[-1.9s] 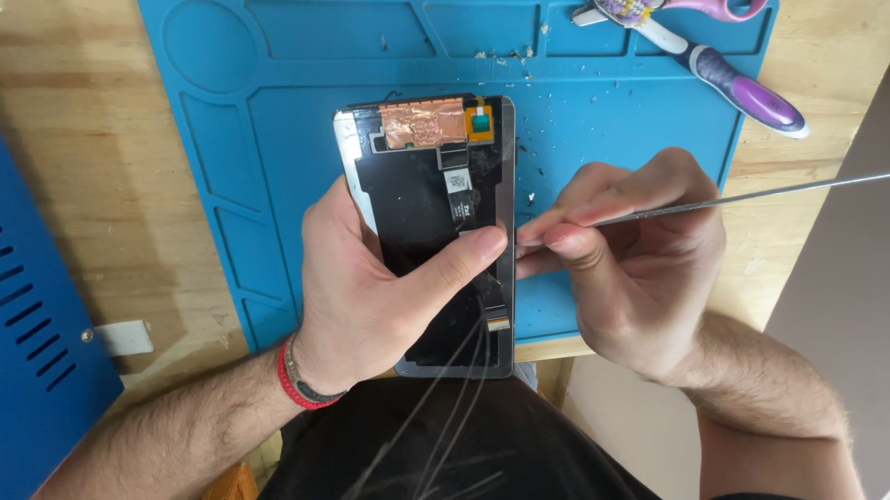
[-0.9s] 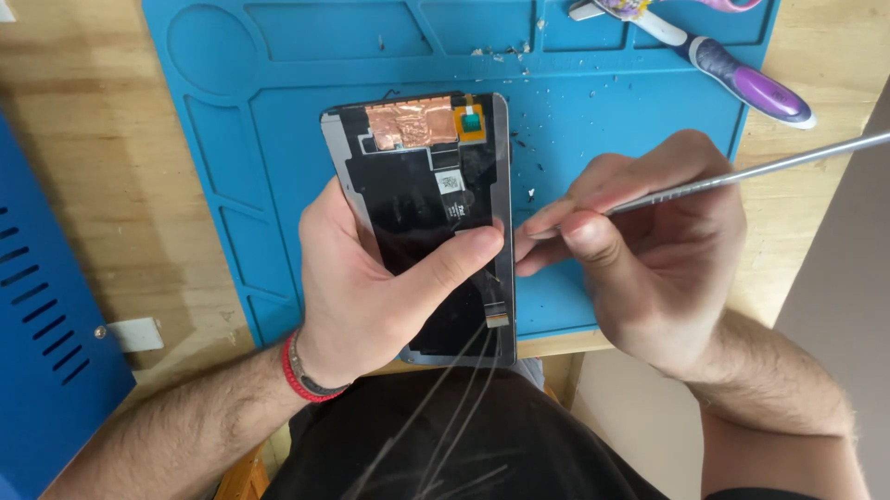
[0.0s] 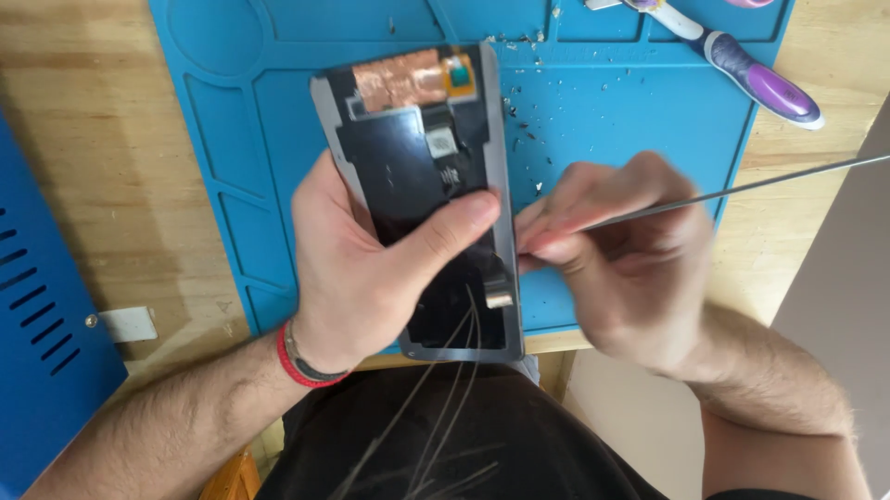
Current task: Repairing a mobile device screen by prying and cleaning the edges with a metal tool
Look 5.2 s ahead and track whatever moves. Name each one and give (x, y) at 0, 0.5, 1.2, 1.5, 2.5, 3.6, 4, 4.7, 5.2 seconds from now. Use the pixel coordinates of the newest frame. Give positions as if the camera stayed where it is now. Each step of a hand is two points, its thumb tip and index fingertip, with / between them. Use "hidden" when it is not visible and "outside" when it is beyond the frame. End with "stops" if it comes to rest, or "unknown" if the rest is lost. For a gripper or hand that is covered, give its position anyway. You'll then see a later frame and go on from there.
phone screen assembly: (428, 206) (435, 210) (441, 213) (437, 208) (436, 209) (428, 203) (426, 201) (428, 205) (409, 186)
metal scalpel: (706, 197) (714, 179) (713, 190) (705, 184) (706, 183) (703, 187) (702, 194) (694, 197) (683, 183)
left hand: (488, 199)/(456, 172) (504, 217)/(473, 170) (508, 218)/(469, 156) (503, 207)/(464, 150) (506, 214)/(471, 169) (497, 207)/(464, 179) (493, 209)/(446, 166) (495, 210)/(457, 178) (475, 191)/(423, 146)
right hand: (535, 242)/(554, 238) (586, 224)/(599, 200) (581, 222)/(604, 199) (566, 225)/(597, 207) (572, 217)/(603, 198) (563, 219)/(587, 205) (559, 223)/(567, 222) (553, 234)/(572, 227) (530, 230)/(556, 216)

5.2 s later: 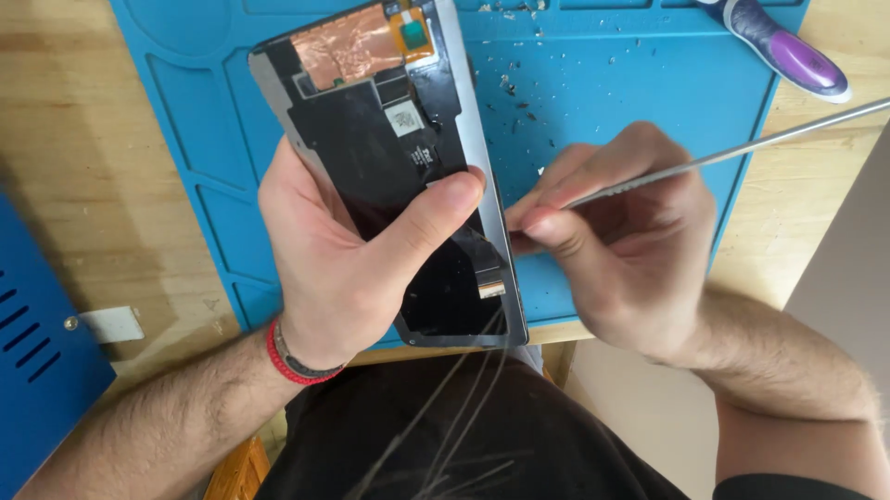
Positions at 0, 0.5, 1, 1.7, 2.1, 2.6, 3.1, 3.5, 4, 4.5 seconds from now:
phone screen assembly: (396, 174) (421, 195) (427, 196) (437, 198) (433, 191) (444, 161) (458, 145) (445, 135) stops
metal scalpel: (698, 164) (725, 164) (725, 178) (726, 184) (728, 174) (768, 148) (760, 159) (751, 175) (736, 172) (730, 161)
left hand: (468, 178)/(410, 129) (501, 228)/(445, 134) (512, 225)/(446, 133) (520, 224)/(472, 164) (515, 232)/(448, 128) (540, 251)/(388, 89) (533, 251)/(438, 109) (525, 233)/(424, 98) (521, 221)/(425, 121) (520, 223)/(428, 94)
right hand: (530, 219)/(557, 203) (583, 229)/(599, 205) (597, 230)/(612, 209) (582, 226)/(591, 214) (606, 225)/(618, 202) (639, 195)/(658, 162) (630, 207)/(638, 178) (605, 212)/(609, 205) (584, 205)/(613, 192) (587, 198)/(618, 174)

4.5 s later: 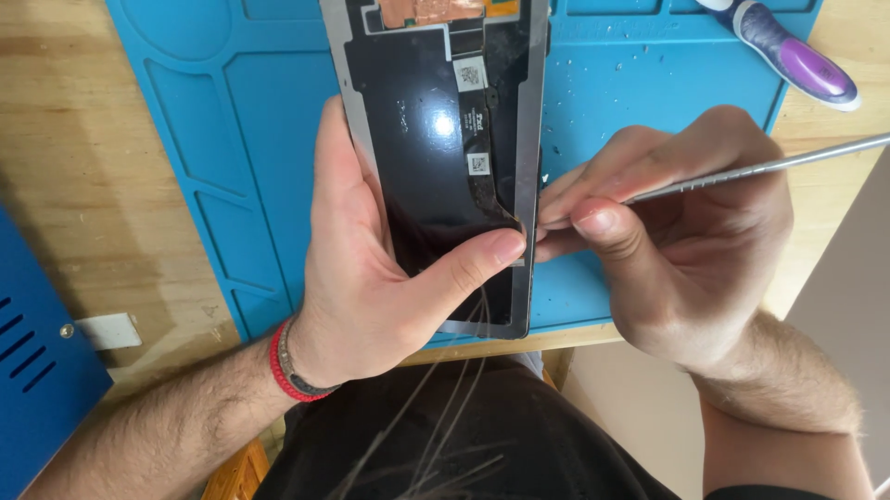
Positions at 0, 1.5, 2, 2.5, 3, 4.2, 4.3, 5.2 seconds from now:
phone screen assembly: (439, 142) (416, 130) (415, 130) (416, 132) (421, 132) (403, 138) (397, 137) (409, 120)
metal scalpel: (737, 174) (734, 193) (699, 185) (698, 179) (685, 179) (610, 106) (663, 85) (603, 51)
left hand: (522, 233)/(429, 101) (497, 215)/(393, 78) (500, 212)/(395, 84) (503, 212)/(385, 87) (504, 213)/(395, 107) (499, 217)/(348, 144) (495, 220)/(345, 145) (499, 200)/(374, 116)
right hand: (591, 208)/(621, 184) (568, 228)/(597, 215) (560, 230)/(598, 217) (560, 230)/(591, 221) (557, 227)/(590, 219) (592, 213)/(621, 235) (648, 171)/(642, 202) (525, 224)/(537, 242)

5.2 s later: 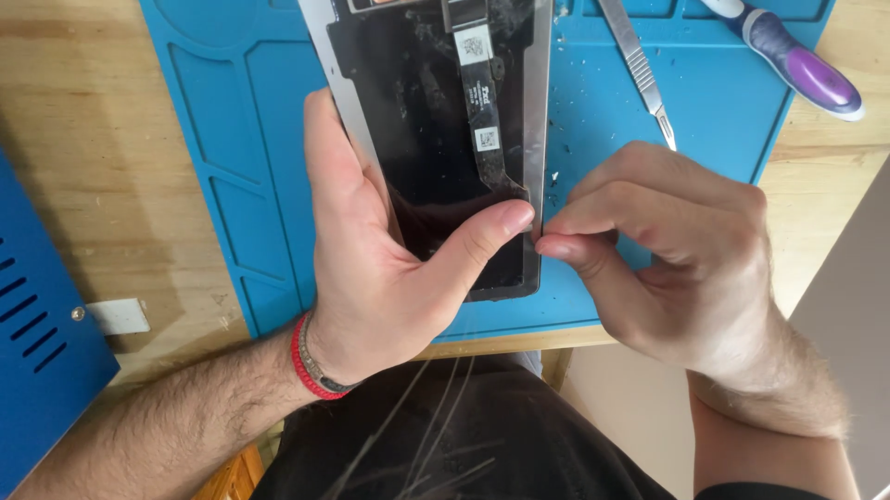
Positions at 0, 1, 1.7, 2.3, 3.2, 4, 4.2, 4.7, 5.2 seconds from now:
phone screen assembly: (439, 118) (431, 107) (430, 104) (423, 110) (431, 122) (433, 121) (427, 120) (421, 136) (450, 136)
thin black adhesive strip: hidden hidden (547, 252) (696, 195) (583, 155) stops
left hand: (523, 198)/(405, 114) (513, 182)/(404, 68) (516, 188)/(415, 76) (508, 193)/(412, 67) (510, 220)/(426, 76) (519, 222)/(429, 82) (516, 219)/(420, 80) (516, 217)/(360, 149) (538, 229)/(395, 156)
right hand: (543, 223)/(555, 241) (547, 216)/(554, 238) (557, 222)/(562, 243) (625, 203)/(629, 223) (672, 111)/(720, 78) (548, 306)/(539, 307) (541, 309)/(539, 316) (532, 260)/(533, 269) (565, 239)/(561, 249)

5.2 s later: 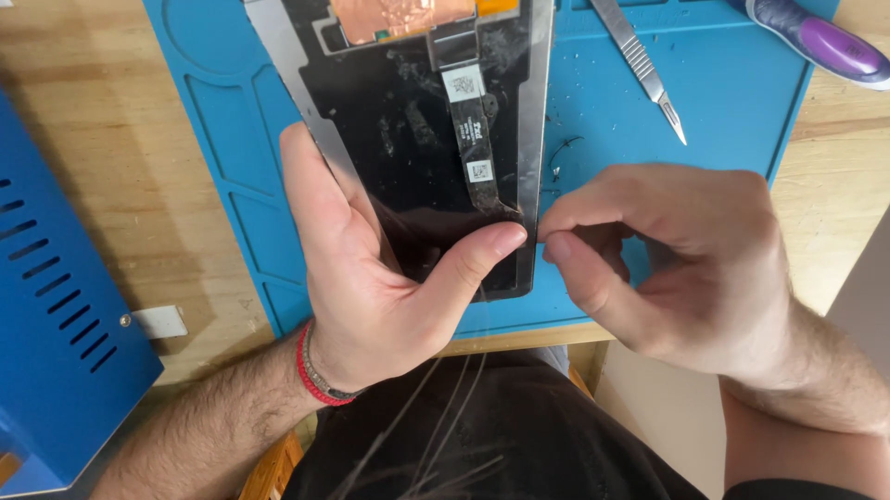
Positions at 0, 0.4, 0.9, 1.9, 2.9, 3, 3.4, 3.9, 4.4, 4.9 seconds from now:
phone screen assembly: (424, 139) (440, 147) (449, 151) (445, 163) (416, 153) (424, 151) (416, 166) (389, 134) (401, 129) (401, 125)
left hand: (518, 223)/(373, 161) (515, 227)/(393, 157) (530, 244)/(428, 125) (519, 276)/(437, 111) (512, 227)/(362, 177) (512, 227)/(371, 191) (515, 228)/(373, 214) (500, 221)/(341, 89) (498, 225)/(400, 82) (500, 222)/(403, 105)
right hand: (552, 231)/(549, 242) (539, 232)/(545, 248) (555, 257)/(567, 278) (592, 232)/(586, 218) (531, 242)/(543, 263) (531, 233)/(531, 250) (525, 224)/(523, 237) (579, 244)/(590, 258) (578, 285)/(574, 276) (551, 304)/(544, 285)

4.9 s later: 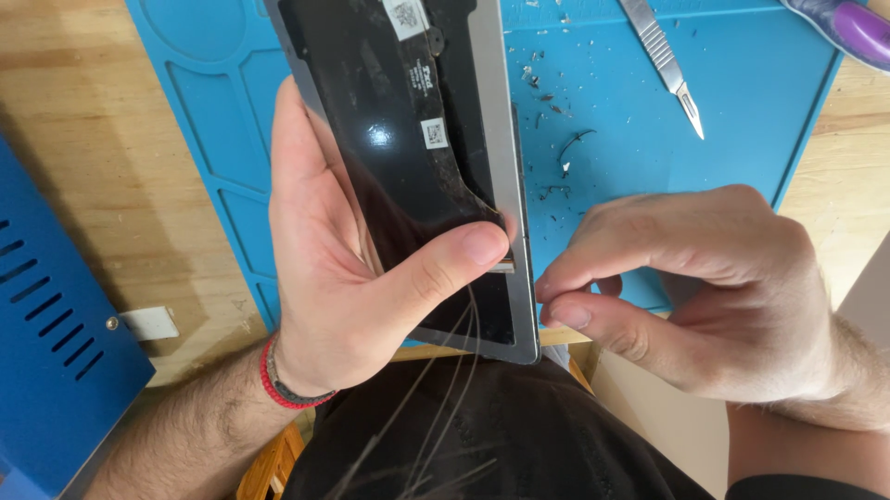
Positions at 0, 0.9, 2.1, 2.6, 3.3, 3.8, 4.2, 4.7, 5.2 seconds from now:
phone screen assembly: (400, 128) (395, 136) (417, 32) (435, 72) (447, 65) (449, 64) (419, 60) (395, 49) (408, 55)
metal scalpel: (656, 42) (627, 49) (852, 107) (829, 192) (813, 168) (803, 171) (861, 177) outside (886, 188)
left hand: (504, 231)/(403, 106) (502, 230)/(393, 90) (539, 252)/(520, 206) (538, 251)/(521, 235) (545, 250)/(514, 245) (541, 247)/(518, 234) (538, 236)/(523, 215) (525, 230)/(510, 215) (522, 231)/(504, 173)
right hand: (555, 314)/(549, 293) (673, 80)/(688, 84) (649, 190)/(655, 170) (610, 228)/(669, 199) (608, 213)/(669, 181) (599, 212)/(664, 185) (587, 212)/(644, 200) (584, 228)/(631, 222) (581, 230)/(626, 221)

